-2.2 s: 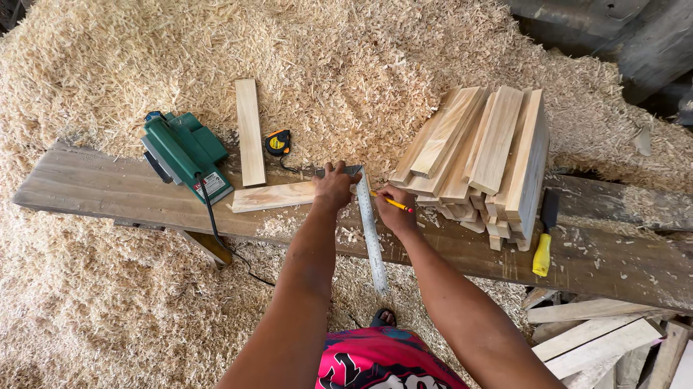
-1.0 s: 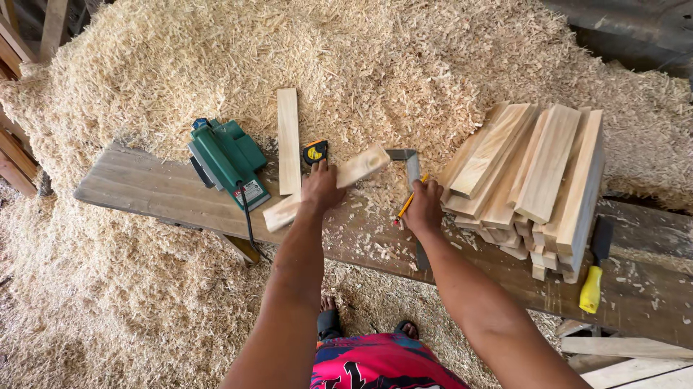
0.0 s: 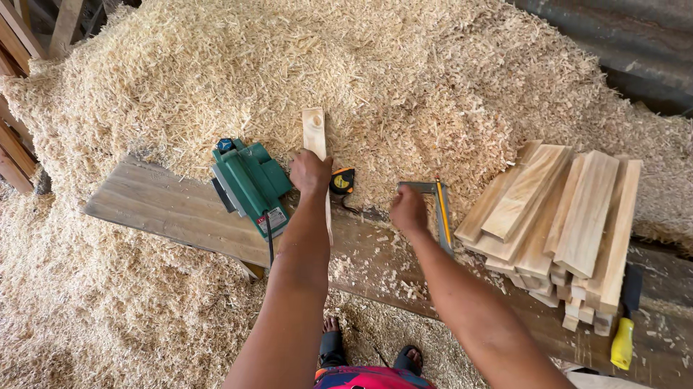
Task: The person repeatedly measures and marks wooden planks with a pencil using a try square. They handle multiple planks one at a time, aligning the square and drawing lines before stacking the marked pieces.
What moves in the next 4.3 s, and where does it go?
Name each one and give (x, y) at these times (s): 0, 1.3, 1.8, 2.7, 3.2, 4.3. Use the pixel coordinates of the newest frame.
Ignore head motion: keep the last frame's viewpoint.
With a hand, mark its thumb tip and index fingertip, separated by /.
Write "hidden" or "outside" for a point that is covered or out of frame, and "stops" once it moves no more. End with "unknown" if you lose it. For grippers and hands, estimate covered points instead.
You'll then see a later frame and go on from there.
green electric planer: (251, 187) (251, 187) (264, 187) (367, 138) (617, 206) outside
left hand: (333, 161)/(307, 159) (268, 132)/(265, 127) (247, 144)/(248, 153) (394, 71)/(391, 71) outside outside
right hand: (398, 197)/(400, 191) (271, 160)/(276, 169) (252, 160)/(244, 178) (384, 102)/(375, 114) outside/(682, 183) outside

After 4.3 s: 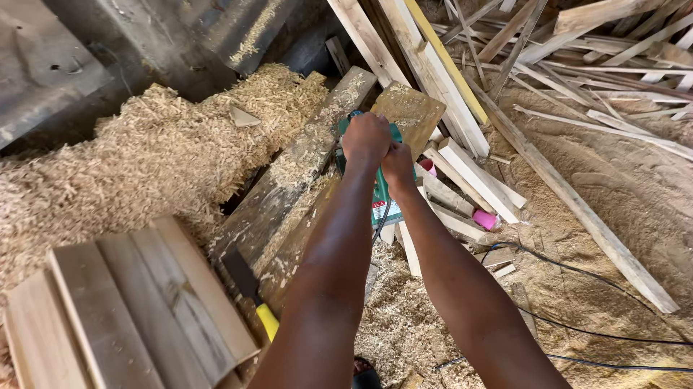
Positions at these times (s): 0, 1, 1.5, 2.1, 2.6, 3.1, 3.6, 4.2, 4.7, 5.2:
green electric planer: (371, 168) (367, 174) (335, 235) stops
pale wooden plank with wavy grain: outside outside outside outside (42, 383) (43, 385) outside outside outside outside
left hand: (382, 117)/(376, 128) (323, 135)/(318, 138) (90, 245)/(91, 243) outside (32, 381)/(36, 372) (38, 367)/(55, 360) (25, 381)/(29, 387) outside outside outside
right hand: (377, 139)/(371, 151) (323, 136)/(342, 120) (118, 236)/(124, 209) (29, 360)/(26, 340) (62, 376)/(77, 350) (65, 363)/(71, 342) (39, 381)/(56, 372) outside outside outside

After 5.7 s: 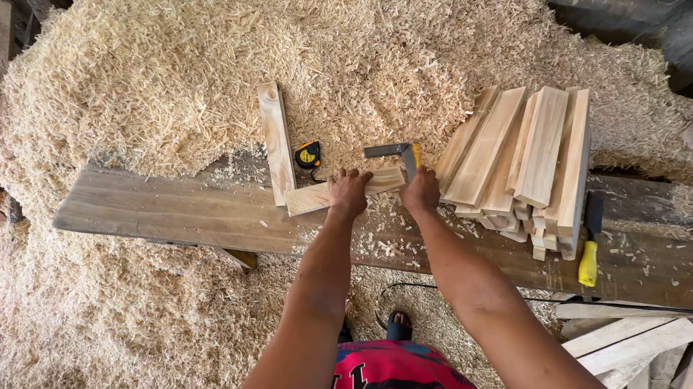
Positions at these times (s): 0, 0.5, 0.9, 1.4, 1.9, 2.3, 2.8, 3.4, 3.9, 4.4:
metal try square: (412, 171) (410, 194) (406, 220) (409, 219) (408, 223) (404, 230) stops
yellow pencil: (417, 159) (413, 169) (403, 184) (400, 188) (414, 172) (410, 168) (431, 197) (425, 197) stops
pale wooden plank with wavy grain: (345, 190) (343, 202) (337, 208) (337, 209) (335, 209) (331, 212) stops
left hand: (356, 195)/(372, 175) (351, 206)/(368, 184) (361, 208)/(354, 177) (373, 207)/(383, 178) (371, 210)/(383, 182) (368, 215)/(381, 188) (372, 214)/(381, 189) stops
right hand: (406, 187)/(420, 172) (399, 196)/(409, 185) (390, 214)/(398, 202) (396, 209)/(399, 206) (411, 186)/(412, 183) (406, 186)/(404, 191) (406, 187)/(407, 190) (401, 189)/(398, 187) stops

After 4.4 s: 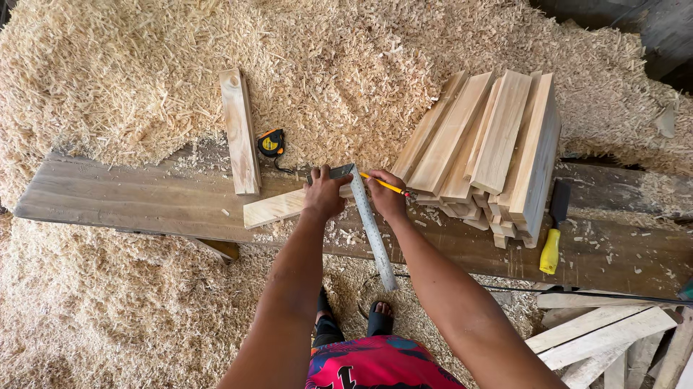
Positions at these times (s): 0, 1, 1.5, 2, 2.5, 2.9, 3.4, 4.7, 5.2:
metal try square: (369, 219) (371, 220) (369, 216) (379, 186) (367, 167) (344, 156) (322, 155) (316, 156) (316, 156)
yellow pencil: (384, 184) (399, 213) (364, 218) (369, 189) (358, 167) (335, 158) (317, 163) (456, 126) (452, 121)
pale wooden plank with wavy grain: (299, 202) (300, 201) (302, 200) (303, 200) (261, 148) (247, 137) (247, 136) (232, 133) (232, 133)
tan wooden plank: (428, 129) (428, 129) (428, 129) (428, 129) (428, 129) (428, 129) (428, 129) (435, 125) (403, 139)
left hand: (343, 205)/(353, 178) (343, 202)/(354, 178) (344, 204)/(355, 175) (326, 204)/(324, 176) (276, 134)/(253, 125) (266, 122)/(235, 118) (264, 124)/(227, 107) (440, 146)/(423, 129) (412, 151)/(387, 127)
right hand: (368, 179)/(367, 174) (379, 200)/(377, 196) (360, 215)/(367, 192) (376, 188)/(379, 166) (361, 164)/(370, 146) (338, 157)/(346, 136) (321, 163)/(322, 144) (448, 145)/(450, 154) (447, 139)/(447, 143)

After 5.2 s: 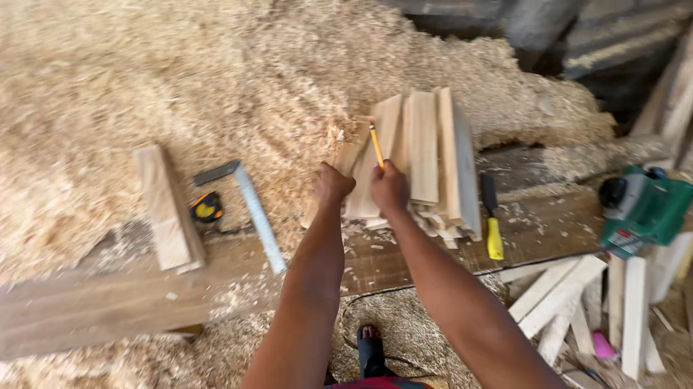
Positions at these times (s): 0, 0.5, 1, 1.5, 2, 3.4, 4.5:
metal try square: (258, 213) (258, 213) (258, 213) (254, 190) (266, 154) (321, 238) (333, 267)
yellow pencil: (377, 146) (310, 158) (262, 195) (261, 194) (277, 165) (320, 235) (336, 231)
tan wooden plank: (338, 173) (255, 235) (243, 260) (236, 266) (252, 259) (247, 265) (248, 264)
left hand: (350, 180)/(321, 163) (275, 243)/(263, 215) (254, 269)/(254, 240) (255, 274)/(257, 244) (267, 269)/(265, 239) (307, 251)/(281, 211) (316, 250)/(315, 220)
right hand: (377, 164)/(379, 167) (315, 175)/(322, 177) (266, 215)/(280, 207) (271, 213)/(281, 200) (284, 183)/(296, 168) (322, 258)/(334, 248) (342, 244)/(349, 252)

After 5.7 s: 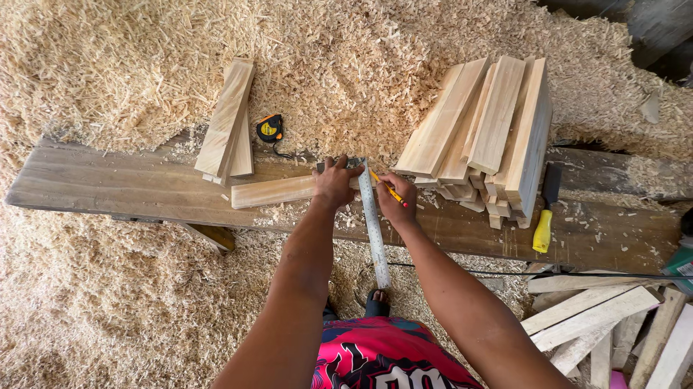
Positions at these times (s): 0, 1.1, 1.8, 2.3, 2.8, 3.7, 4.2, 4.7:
metal try square: (372, 216) (372, 213) (370, 168) (294, 121) (283, 119) (370, 144) (388, 168) (393, 144)
yellow pencil: (390, 190) (372, 210) (365, 163) (287, 117) (282, 112) (367, 136) (394, 152) (500, 128)
tan wooden plank: (296, 189) (296, 189) (281, 173) (199, 113) (198, 117) (204, 130) stops
left hand: (360, 197)/(365, 171) (352, 197)/(363, 162) (308, 168)/(300, 154) (224, 105)/(212, 103) (228, 104)/(219, 103) (328, 85)/(316, 74) (387, 119)/(380, 113) (489, 113)/(478, 102)
right hand: (379, 181)/(379, 179) (362, 211)/(376, 193) (361, 160)/(372, 147) (289, 111)/(294, 97) (276, 112)/(287, 98) (362, 137)/(374, 123) (395, 144)/(404, 137) (497, 124)/(504, 110)

